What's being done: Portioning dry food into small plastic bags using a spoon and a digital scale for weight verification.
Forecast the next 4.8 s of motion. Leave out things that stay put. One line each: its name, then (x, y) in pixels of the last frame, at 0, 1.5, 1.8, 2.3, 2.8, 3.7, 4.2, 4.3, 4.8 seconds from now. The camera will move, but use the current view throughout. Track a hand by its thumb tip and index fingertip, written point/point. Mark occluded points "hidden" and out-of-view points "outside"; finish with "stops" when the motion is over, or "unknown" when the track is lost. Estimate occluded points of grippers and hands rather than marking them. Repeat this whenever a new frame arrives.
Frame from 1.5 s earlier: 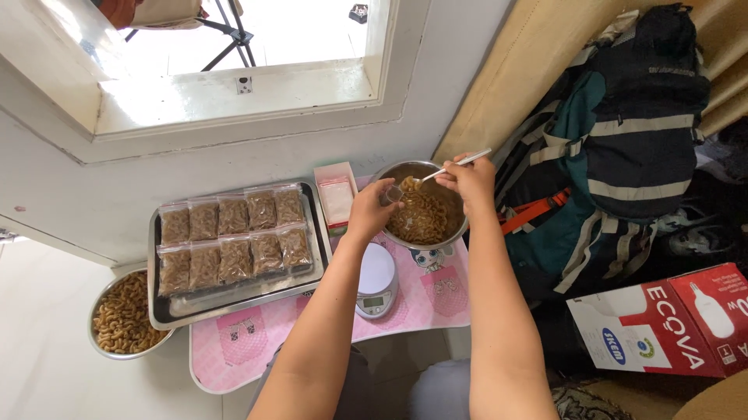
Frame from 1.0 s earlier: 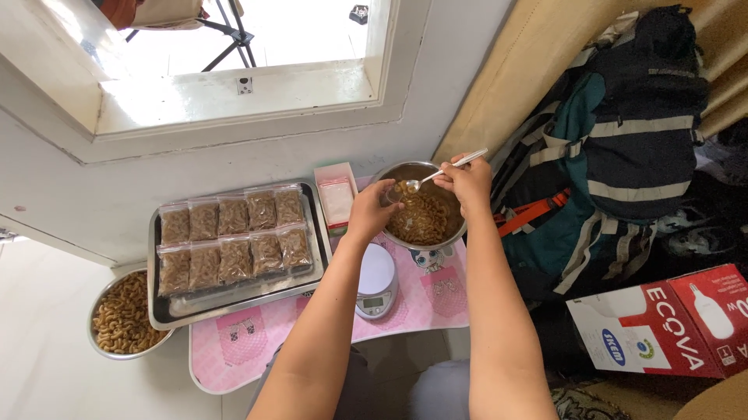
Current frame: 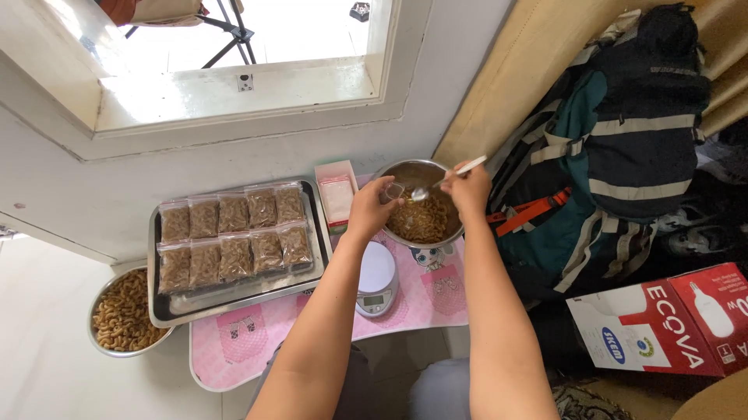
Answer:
metal spoon: (450, 177) (450, 171) (449, 169) (444, 168) (448, 167) (421, 202) (447, 183) (450, 177) (441, 168)
right hand: (450, 171)/(456, 169) (447, 164)/(456, 161) (446, 162)/(455, 161) (444, 161)/(453, 158) (451, 158)/(458, 157) (418, 198)/(424, 195) (445, 176)/(452, 173) (450, 169)/(458, 166) (444, 159)/(451, 157)

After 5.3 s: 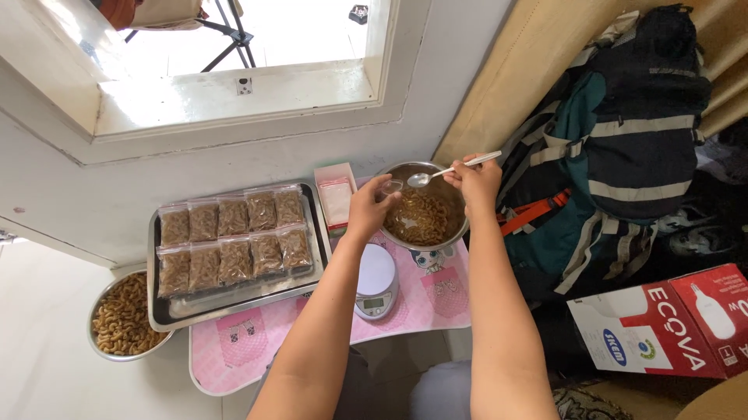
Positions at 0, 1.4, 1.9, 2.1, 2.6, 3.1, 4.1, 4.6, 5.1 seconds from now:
metal spoon: (453, 168) (426, 230) (417, 234) (417, 233) (424, 238) (428, 242) (422, 228) (418, 216) (422, 215)
small clear zip bag of dry food: (389, 190) (364, 240) (382, 254) (382, 255) (367, 263) (367, 263) (383, 248) (378, 232) (379, 230)
left hand: (399, 196)/(390, 178) (383, 252)/(375, 228) (392, 268)/(387, 242) (390, 268)/(388, 243) (367, 239)/(364, 221) (364, 237)/(360, 222) (395, 262)/(383, 247) (392, 242)/(384, 223) (394, 242)/(386, 221)
right hand: (457, 161)/(465, 160) (424, 225)/(430, 220) (411, 234)/(414, 229) (411, 234)/(413, 229) (423, 234)/(425, 230) (425, 238)/(428, 233) (422, 221)/(428, 219) (414, 211)/(421, 208) (425, 208)/(432, 207)

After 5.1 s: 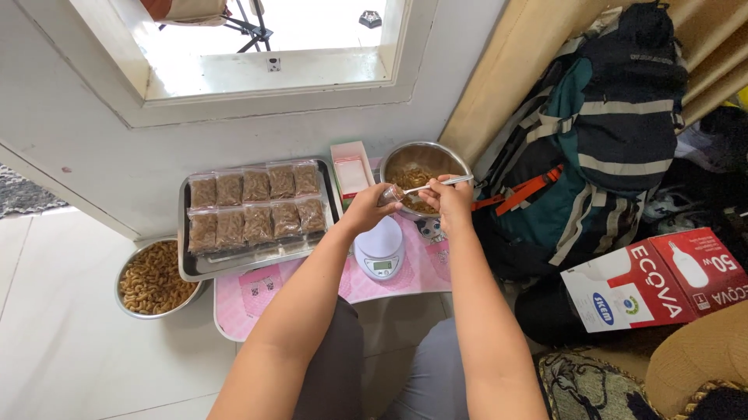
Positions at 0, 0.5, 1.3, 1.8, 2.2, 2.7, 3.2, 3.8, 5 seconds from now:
metal spoon: (430, 186) (460, 184) (478, 178) (492, 184) (497, 188) (490, 186) (460, 186) (418, 176) (450, 179)
small clear zip bag of dry food: (392, 196) (387, 203) (381, 228) (377, 233) (377, 233) (380, 233) (390, 225) (383, 193) (380, 192)
left hand: (405, 208)/(397, 191) (399, 217)/(390, 202) (396, 226)/(395, 208) (382, 207)/(376, 191) (385, 209)/(378, 192) (395, 239)/(388, 213) (406, 234)/(394, 220) (395, 202)/(387, 188) (394, 202)/(384, 186)
right hand: (433, 178)/(439, 178) (459, 178)/(461, 178) (480, 177)/(483, 175) (494, 181)/(496, 181) (499, 184)/(501, 184) (492, 181)/(494, 182) (460, 181)/(463, 179) (409, 173)/(413, 173) (452, 172)/(461, 173)

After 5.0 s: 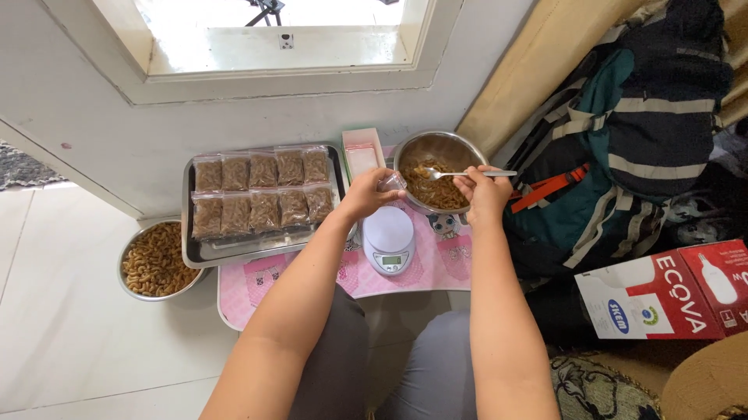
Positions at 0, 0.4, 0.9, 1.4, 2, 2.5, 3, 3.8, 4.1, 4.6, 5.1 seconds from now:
metal spoon: (467, 174) (484, 173) (499, 178) (514, 183) (506, 183) (436, 188) hidden hidden hidden hidden hidden
small clear zip bag of dry food: (393, 184) (392, 206) (385, 224) (386, 221) (386, 221) (394, 218) (404, 188) (413, 174) stops
left hand: (407, 196)/(397, 177) (405, 219)/(397, 200) (401, 213)/(398, 192) (387, 188)/(382, 173) (398, 215)/(397, 202) (403, 221)/(401, 215) (406, 179)/(407, 181) (420, 164)/(416, 164) (425, 166)/(422, 162) (425, 174)/(422, 160) (420, 164)/(416, 160)
right hand: (471, 167)/(479, 168) (485, 169)/(487, 169) (500, 173)/(503, 174) (516, 179)/(519, 179) (506, 180)/(511, 177) (437, 188)/(433, 189) (425, 196)/(421, 190) (411, 184)/(416, 178) (413, 185)/(419, 176) (417, 188)/(422, 175) (415, 179)/(422, 172)

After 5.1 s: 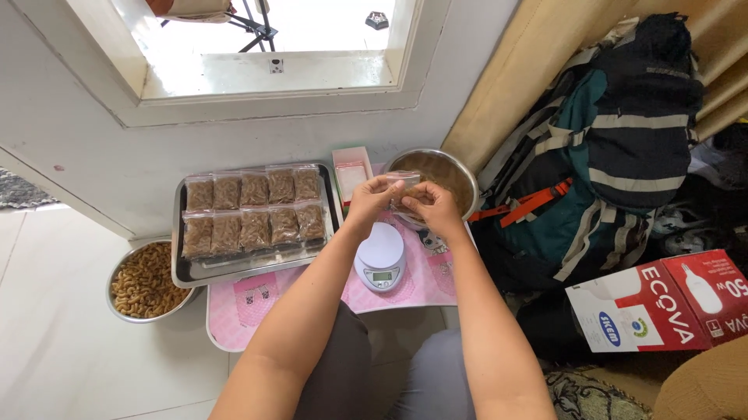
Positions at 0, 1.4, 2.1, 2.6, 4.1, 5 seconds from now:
small clear zip bag of dry food: (402, 191) (413, 200) (409, 197) (407, 196) (409, 196) (384, 176)
left hand: (404, 182)/(401, 178) (412, 182)/(412, 187) (406, 178)/(409, 182) (403, 178)/(405, 181) (396, 176)/(408, 177) (384, 171)/(384, 168)
right hand: (401, 197)/(408, 190) (414, 183)/(415, 182) (409, 178)/(408, 181) (405, 175)/(406, 182) (415, 175)/(408, 177) (378, 187)/(382, 181)

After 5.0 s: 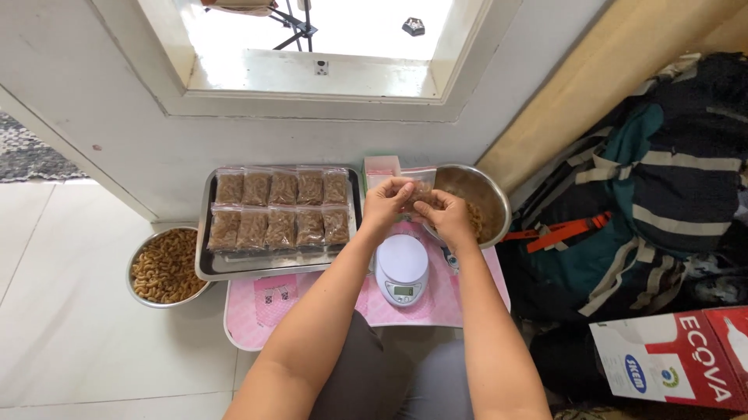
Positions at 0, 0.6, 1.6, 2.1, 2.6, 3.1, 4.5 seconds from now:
small clear zip bag of dry food: (417, 190) (403, 185) (398, 182) (403, 186) (401, 195) (396, 187) (235, 182)
left hand: (416, 184)/(417, 181) (406, 182)/(402, 177) (401, 187)/(389, 169) (405, 184)/(401, 178) (403, 184)/(401, 185) (391, 185)/(388, 181) (232, 178)/(223, 176)
right hand: (409, 201)/(413, 194) (405, 185)/(408, 181) (400, 189)/(401, 188) (409, 183)/(409, 183) (402, 183)/(404, 183) (395, 194)/(400, 189) (390, 206)/(390, 198)

